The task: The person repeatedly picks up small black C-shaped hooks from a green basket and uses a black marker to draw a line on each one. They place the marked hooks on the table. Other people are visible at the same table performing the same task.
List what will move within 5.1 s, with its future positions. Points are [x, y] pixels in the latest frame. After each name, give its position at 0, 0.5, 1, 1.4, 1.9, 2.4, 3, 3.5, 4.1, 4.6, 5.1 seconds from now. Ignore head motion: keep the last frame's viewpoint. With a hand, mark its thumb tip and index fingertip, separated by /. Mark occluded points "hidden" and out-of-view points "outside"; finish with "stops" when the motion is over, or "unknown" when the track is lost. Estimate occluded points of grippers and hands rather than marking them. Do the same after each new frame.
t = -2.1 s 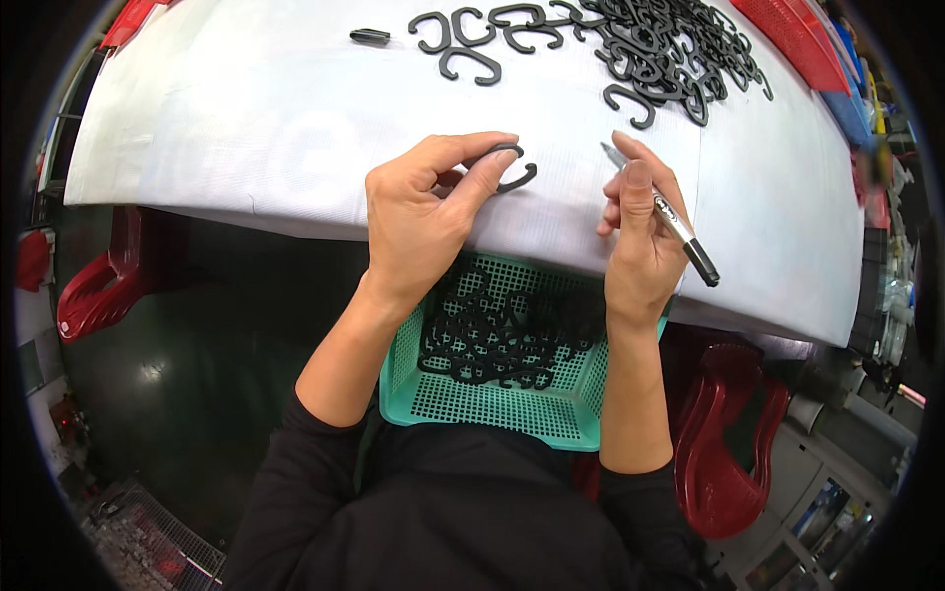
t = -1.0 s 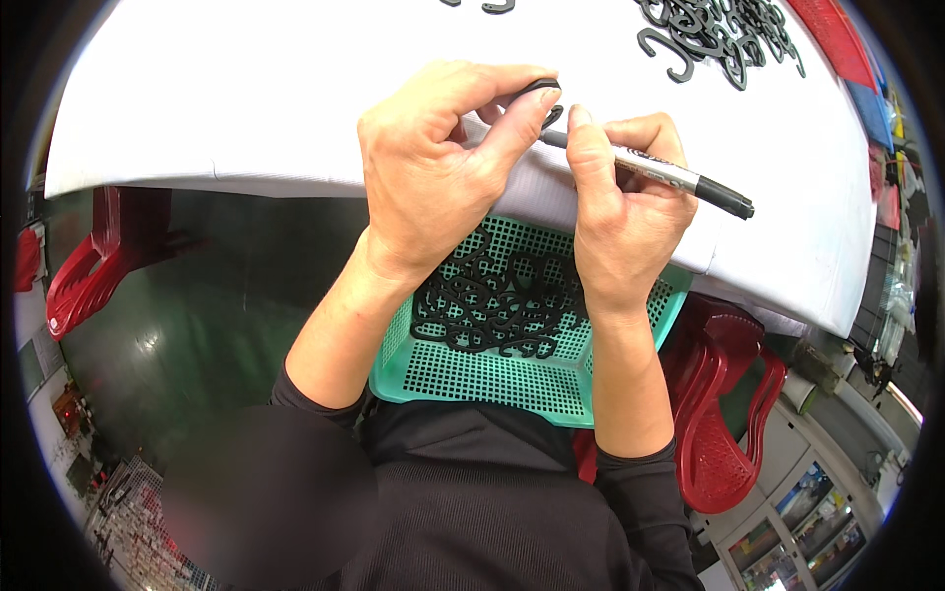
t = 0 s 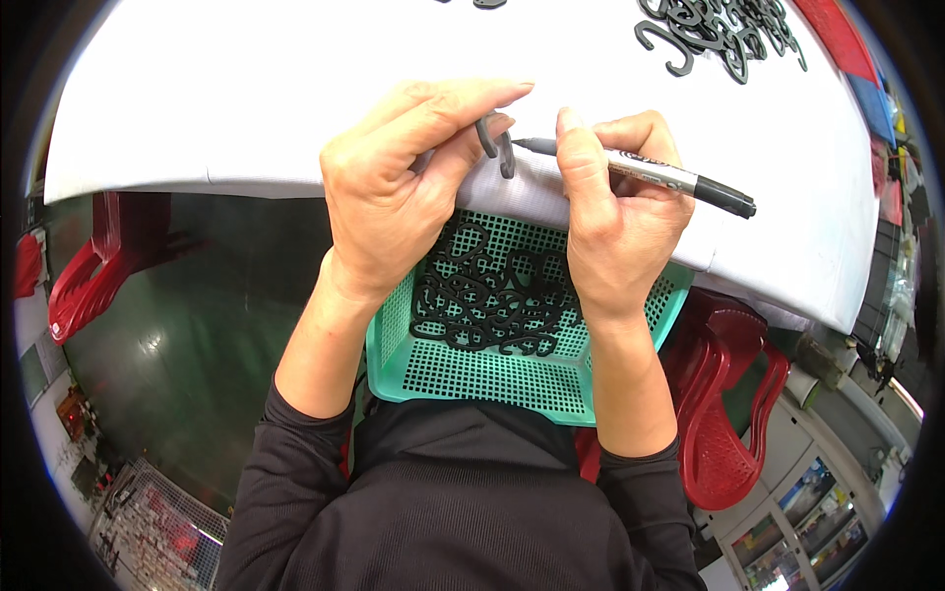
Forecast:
silver and black marker: [638, 168] [658, 179] [689, 196] [697, 171] [658, 179] [654, 176] [656, 176] [659, 175] [652, 172] [715, 192] [810, 64]
black C-shaped hook: [495, 143] [493, 144] [550, 135] [532, 126] [526, 103] [546, 95] [545, 100] [505, 141] [510, 141] [512, 204] hidden
left hand: [478, 126]/[508, 84] [483, 123]/[512, 82] [507, 120]/[550, 44] [510, 128]/[542, 88] [506, 112]/[526, 52] [529, 106]/[565, 51] [523, 105]/[563, 54] [474, 123]/[534, 76] [476, 125]/[541, 76] [502, 191]/[540, 144] [651, 393]/[670, 354]
right hand: [560, 119]/[584, 155] [592, 120]/[605, 144] [601, 126]/[625, 116] [658, 109]/[626, 91] [589, 121]/[612, 152] [584, 118]/[608, 151] [596, 114]/[615, 152] [592, 123]/[616, 159] [579, 119]/[604, 155] [691, 126]/[683, 127] [799, 22]/[808, 17]

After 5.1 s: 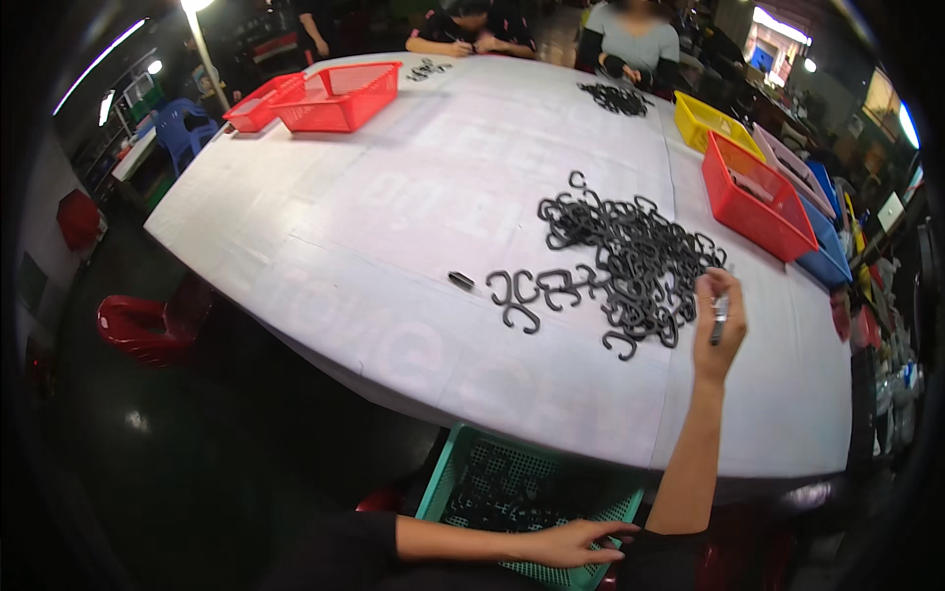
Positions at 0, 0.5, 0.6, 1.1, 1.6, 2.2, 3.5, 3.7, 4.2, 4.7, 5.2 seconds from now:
silver and black marker: [719, 315] [874, 310] [881, 306] [716, 410] [672, 403] [672, 403] [672, 409] [672, 408] [673, 411] [681, 412] [686, 405]
black C-shaped hook: [520, 316] [520, 316] [520, 316] [520, 316] [545, 347] [575, 386] [574, 388] [574, 388] [574, 388] [574, 388] hidden
black C-shaped hook: [498, 287] [498, 287] [498, 287] [498, 287] [498, 287] [498, 287] [548, 331] [549, 331] [547, 333] [557, 345] [538, 336]
black C-shaped hook: [524, 285] [524, 285] [524, 285] [524, 285] [528, 278] [599, 355] [591, 357] stops
small cluster of black hooks: [558, 288] [558, 288] [558, 288] [558, 288] [566, 286] [623, 356] stops
left hand: [622, 555]/[639, 533] outside/[674, 552] outside/[671, 568] [466, 297]/[468, 270] [570, 309]/[576, 274] [615, 354]/[626, 320] [555, 346]/[571, 337] [556, 347]/[572, 338] [557, 348]/[571, 338] [555, 340]/[565, 326] [592, 404]/[583, 390]
right hand: [710, 289]/[719, 279] [871, 277]/[872, 268] [874, 274]/[875, 266] [713, 381]/[710, 372] [663, 384]/[664, 377] [661, 385]/[663, 378] [658, 390]/[659, 383] [659, 390]/[659, 384] [660, 392]/[661, 385] [665, 392]/[666, 385] [677, 384]/[674, 373]

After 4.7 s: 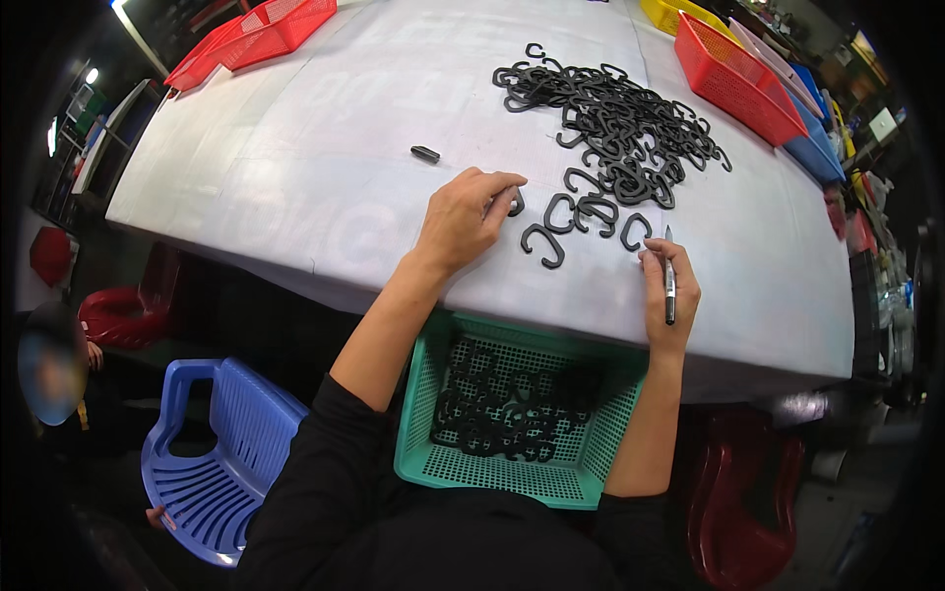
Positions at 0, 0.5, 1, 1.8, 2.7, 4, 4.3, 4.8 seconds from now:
silver and black marker: [669, 278] [673, 272] [675, 269] [667, 276] [616, 296] [598, 293] stops
black C-shaped hook: [542, 245] hidden hidden hidden [552, 296] [520, 286] stops
black C-shaped hook: [511, 202] [488, 194] stops
left hand: [510, 200]/[519, 185] [564, 272]/[552, 257] [559, 262]/[550, 249] [535, 225]/[525, 218] [548, 288]/[576, 265] [508, 270]/[535, 250] stops
right hand: [647, 255]/[647, 247] [659, 248]/[654, 237] [660, 247]/[655, 237] [648, 250]/[648, 242] [563, 281]/[563, 263] [549, 270]/[560, 293] stops

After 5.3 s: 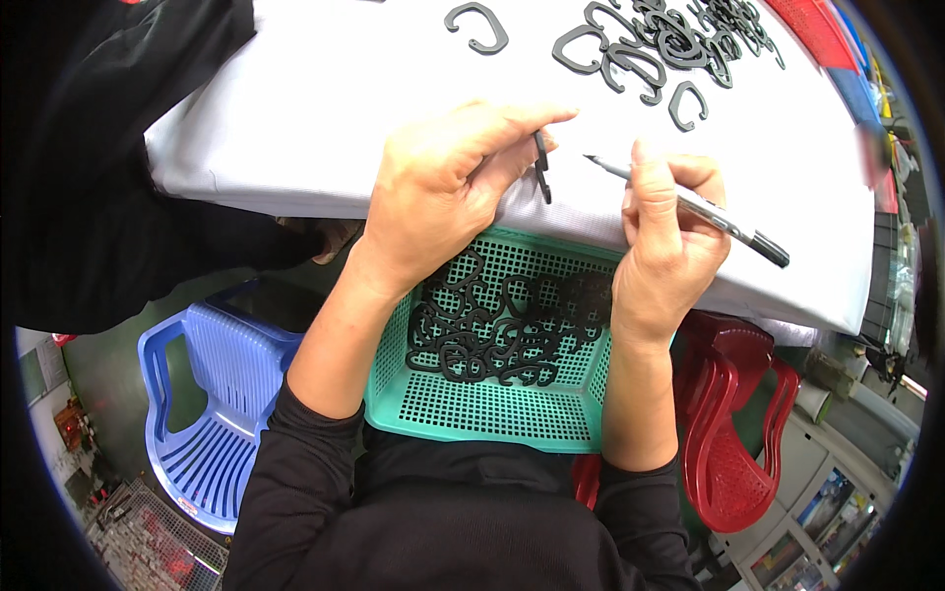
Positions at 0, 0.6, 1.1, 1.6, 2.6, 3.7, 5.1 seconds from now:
silver and black marker: [690, 202] [662, 203] [658, 200] [653, 209] [697, 209] [646, 201] [649, 191]
black C-shaped hook: [542, 167] [554, 148] [557, 150] [545, 150] [548, 131] [549, 129] [526, 163]
left hand: [520, 144]/[560, 108] [541, 144]/[568, 103] [545, 148]/[573, 106] [536, 145]/[559, 100] [530, 137]/[533, 115] [538, 137]/[528, 113] [517, 149]/[546, 121]
right hand: [633, 150]/[647, 170] [586, 149]/[610, 180] [585, 152]/[609, 179] [583, 154]/[598, 136] [657, 145]/[649, 139] [580, 154]/[607, 174] [579, 149]/[599, 176]

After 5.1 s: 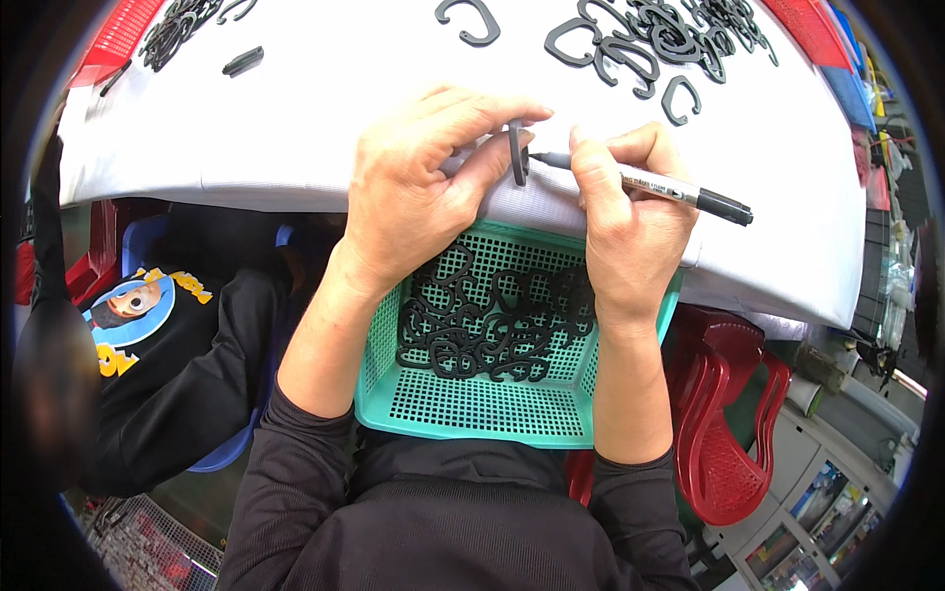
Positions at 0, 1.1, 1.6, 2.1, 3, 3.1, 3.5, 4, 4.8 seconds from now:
silver and black marker: [644, 182] [533, 37] [480, 68] [530, 55] [535, 51] [559, 69] [569, 82] [642, 61] [600, 53]
black C-shaped hook: [468, 19] [468, 19] [443, 24] [488, 20] [489, 19] [506, 18] [506, 39] [565, 61] [518, 46]
left hand: [509, 138]/[540, 110] [457, 214]/[548, 206] [457, 211]/[548, 199] [474, 202]/[555, 193] [473, 168]/[538, 92] [224, 169]/[199, 33] [224, 143]/[196, 63] [536, 77]/[542, 28] [522, 71]/[530, 15]
right hand: [572, 139]/[593, 166] [492, 34]/outside [454, 59]/[455, 25] [532, 37]/[502, 15] [521, 32]/[514, 9] [532, 32]/[528, 13] [533, 38]/[533, 24] [580, 19]/[578, 22] [545, 5]/[537, 11]

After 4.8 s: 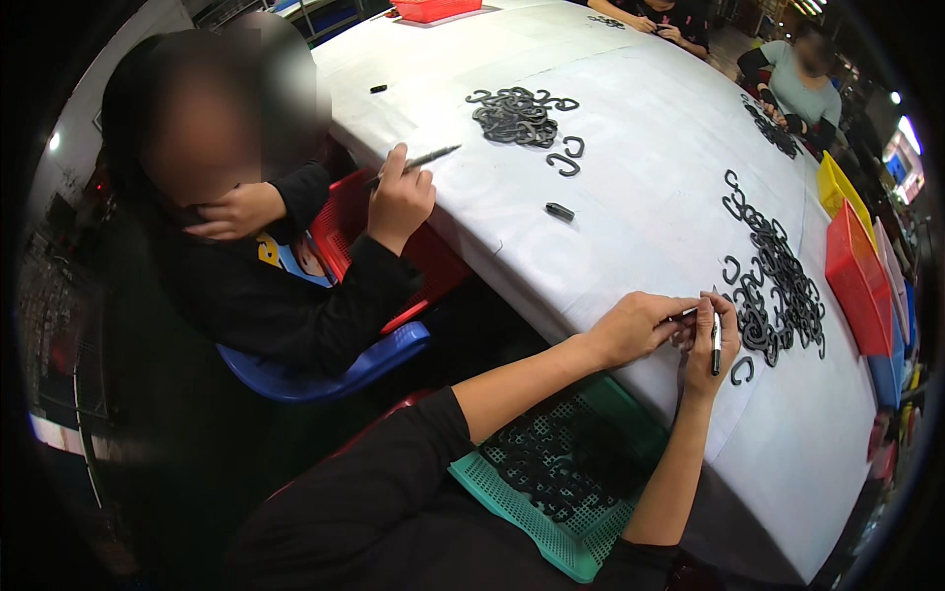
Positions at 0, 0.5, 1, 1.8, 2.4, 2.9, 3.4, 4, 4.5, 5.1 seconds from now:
silver and black marker: [716, 335] [729, 400] [727, 395] [713, 396] [707, 394] [707, 395] [720, 404] [710, 401] [707, 399] [716, 408]
black C-shaped hook: [684, 315] [677, 336] [667, 342] [663, 359] [662, 358] [662, 359] [663, 358] [678, 355] [678, 355] [688, 357]
left hand: [679, 329]/[698, 302] [674, 334]/[686, 321] [662, 329]/[681, 323] [657, 343]/[682, 337] [657, 342]/[681, 338] [656, 341]/[678, 341] [659, 340]/[681, 338] [670, 345]/[693, 335] [668, 346]/[691, 336] [664, 335]/[691, 323]
right hand: [707, 300]/[701, 299] [726, 369]/[724, 360] [712, 369]/[713, 363] [695, 366]/[691, 382] [686, 365]/[685, 384] [684, 365]/[685, 384] [707, 374]/[705, 390] [689, 368]/[690, 385] [686, 367]/[688, 385] [698, 367]/[702, 363]

